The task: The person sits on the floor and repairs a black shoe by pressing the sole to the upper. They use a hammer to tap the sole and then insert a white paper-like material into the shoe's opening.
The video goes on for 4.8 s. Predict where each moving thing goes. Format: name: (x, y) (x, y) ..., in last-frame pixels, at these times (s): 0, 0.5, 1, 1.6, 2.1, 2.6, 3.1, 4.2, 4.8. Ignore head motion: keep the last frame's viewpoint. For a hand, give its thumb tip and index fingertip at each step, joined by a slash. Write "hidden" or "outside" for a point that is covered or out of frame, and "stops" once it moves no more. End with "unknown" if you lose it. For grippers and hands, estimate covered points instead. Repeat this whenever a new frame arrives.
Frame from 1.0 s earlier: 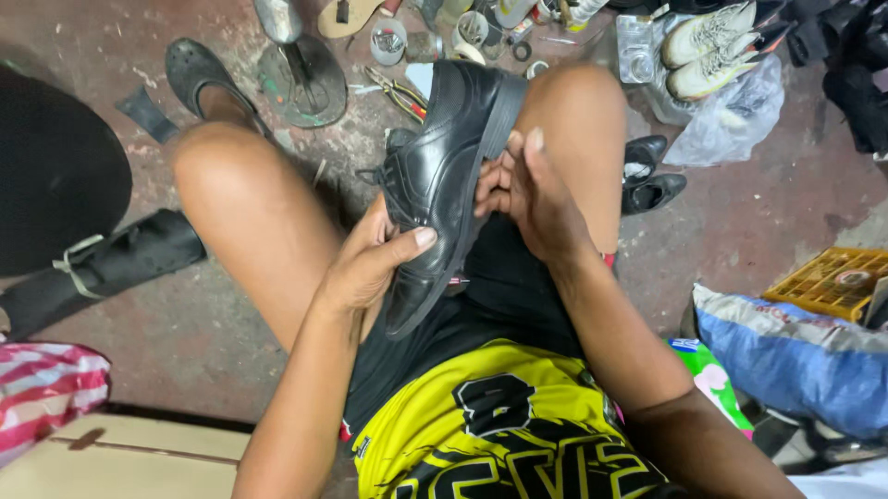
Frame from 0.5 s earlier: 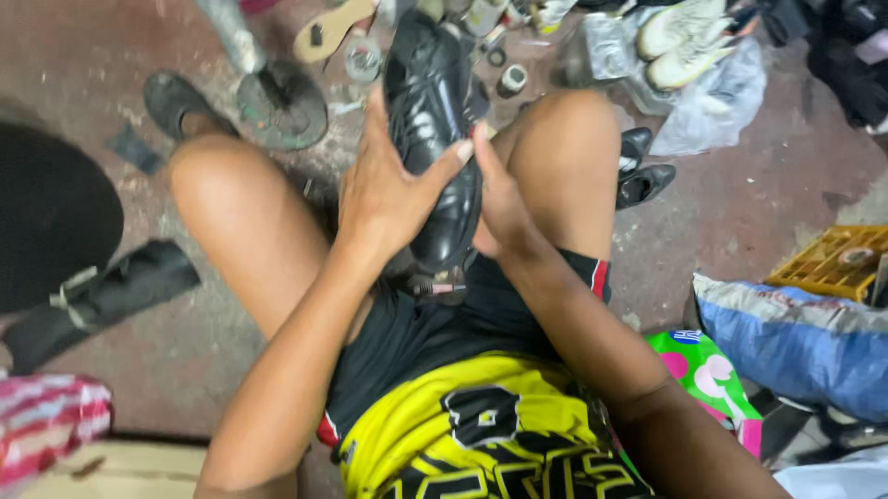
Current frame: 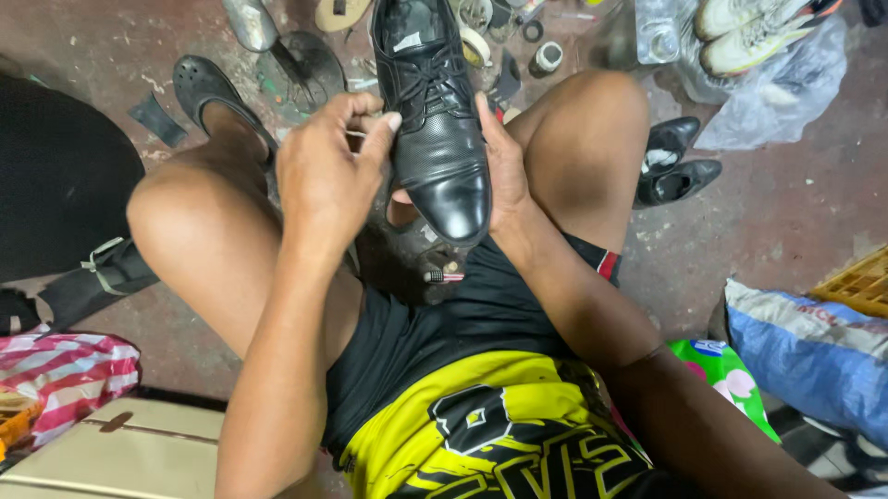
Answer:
black leather lace-up shoe: (433, 114) (434, 124) (411, 174) (434, 187) (453, 155) (451, 167) (457, 148) (422, 62) (441, 69)
left hand: (392, 122)/(372, 107) (347, 93)/(354, 95) (382, 117)/(385, 121) (391, 139)/(391, 139) (443, 159)/(437, 148) (434, 167)/(429, 155) (360, 106)/(408, 99) (294, 120)/(314, 131) (393, 152)/(363, 124)
right hand: (487, 93)/(418, 107) (481, 127)/(417, 136) (440, 164)/(439, 107) (434, 187)/(438, 169) (445, 167)/(453, 148) (444, 165)/(452, 149) (497, 108)/(487, 95) outside outside

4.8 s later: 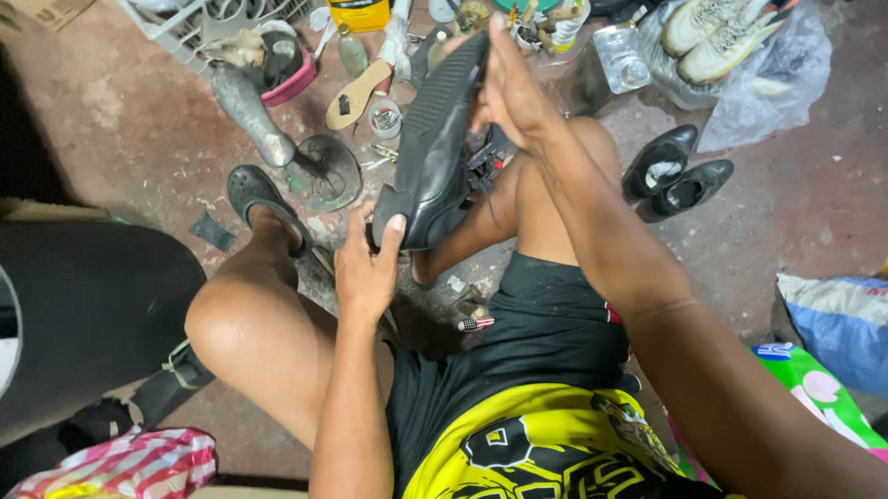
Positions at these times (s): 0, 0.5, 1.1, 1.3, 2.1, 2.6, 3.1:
black leather lace-up shoe: (433, 146) (462, 171) (442, 177) (412, 153) (417, 137) (433, 132) (370, 197)
left hand: (402, 222)/(374, 202) (438, 241)/(440, 214) (415, 247)/(448, 248) (397, 235)/(445, 238) (393, 181)/(446, 161) (404, 182)/(458, 169) (368, 249)/(340, 236)
right hand: (500, 30)/(455, 52) (464, 88)/(439, 63) (457, 93)/(452, 67) (470, 85)/(434, 74) (456, 117)/(424, 134) (463, 117)/(422, 133) (639, 218)/(631, 222)

